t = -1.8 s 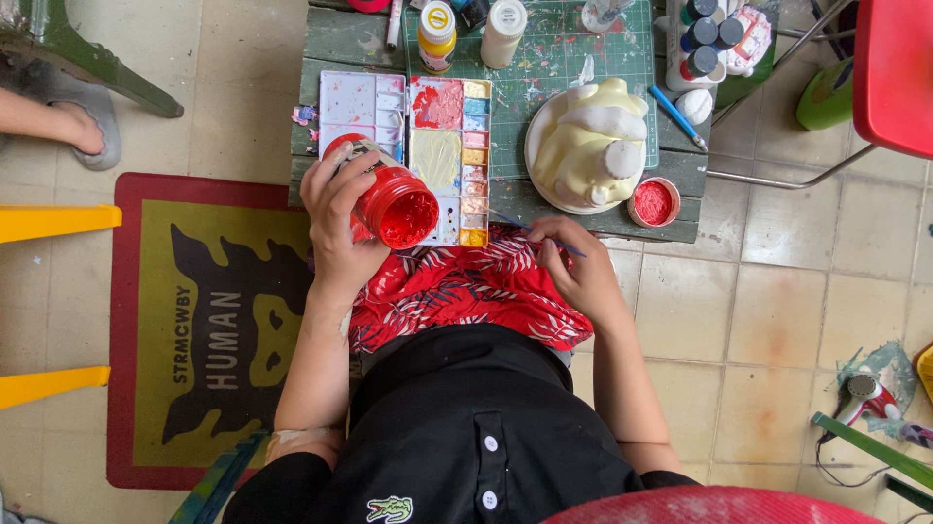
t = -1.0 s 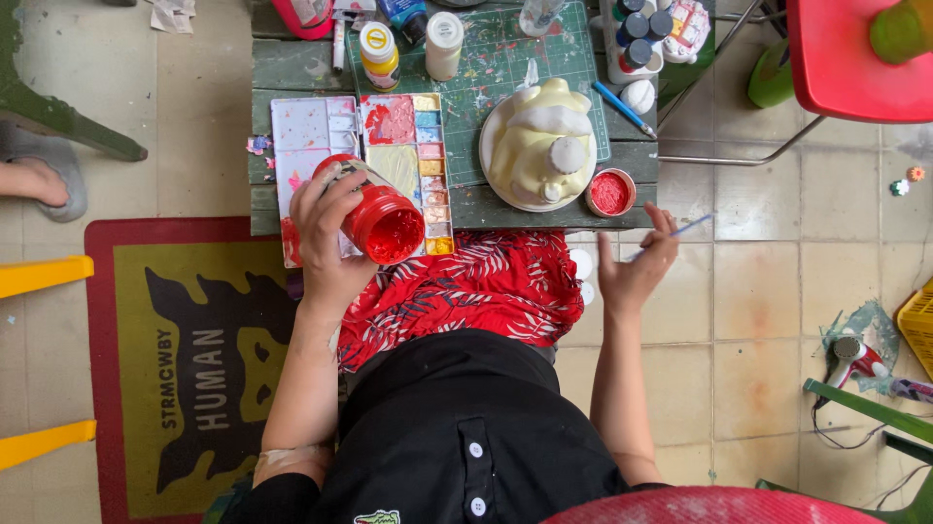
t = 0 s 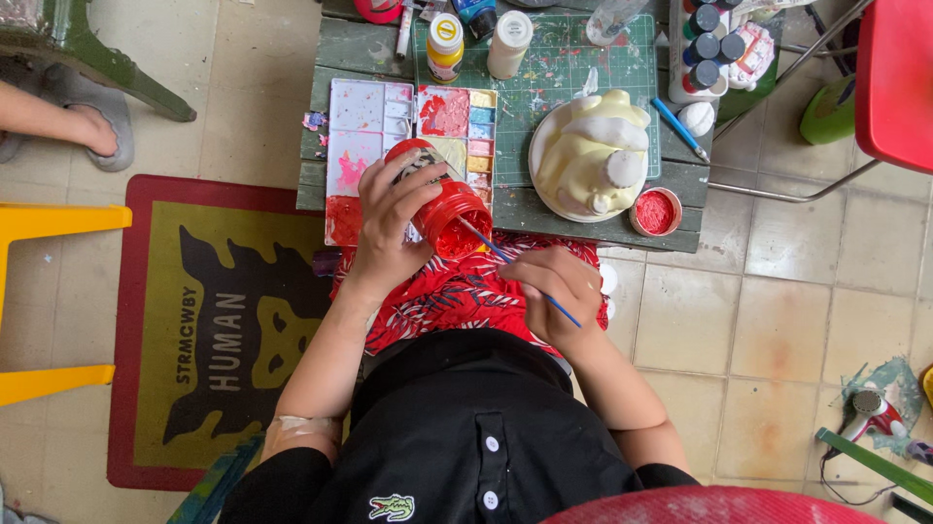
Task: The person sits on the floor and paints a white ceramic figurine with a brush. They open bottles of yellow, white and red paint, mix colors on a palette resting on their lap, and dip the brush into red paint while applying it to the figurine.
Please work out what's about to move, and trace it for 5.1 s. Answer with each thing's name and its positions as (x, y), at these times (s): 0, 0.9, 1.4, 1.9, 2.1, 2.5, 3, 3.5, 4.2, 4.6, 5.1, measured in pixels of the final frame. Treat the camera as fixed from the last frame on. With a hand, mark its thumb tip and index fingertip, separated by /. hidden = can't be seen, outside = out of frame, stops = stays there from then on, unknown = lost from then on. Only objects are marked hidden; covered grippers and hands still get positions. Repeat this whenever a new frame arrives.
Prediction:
open red paint jar: (440, 205) (442, 207) (395, 192) (380, 195) stops
thin blue paintbrush: (519, 269) (529, 231) (554, 227) (533, 228) (533, 229) (535, 234) (543, 223) (530, 225) (529, 229) (539, 226) (532, 224)
left hand: (453, 223)/(434, 187) (459, 226)/(437, 186) (418, 207)/(386, 170) (403, 210)/(364, 175) (402, 210)/(368, 173) (404, 211)/(365, 174) (406, 212)/(370, 176) (407, 211)/(371, 176) (410, 215)/(372, 177) stops
right hand: (520, 275)/(512, 270) (557, 231)/(536, 230) (594, 227)/(576, 224) (555, 227)/(543, 226) (554, 230)/(542, 229) (554, 233)/(545, 230) (553, 224)/(544, 221) (543, 225)/(534, 224) stops

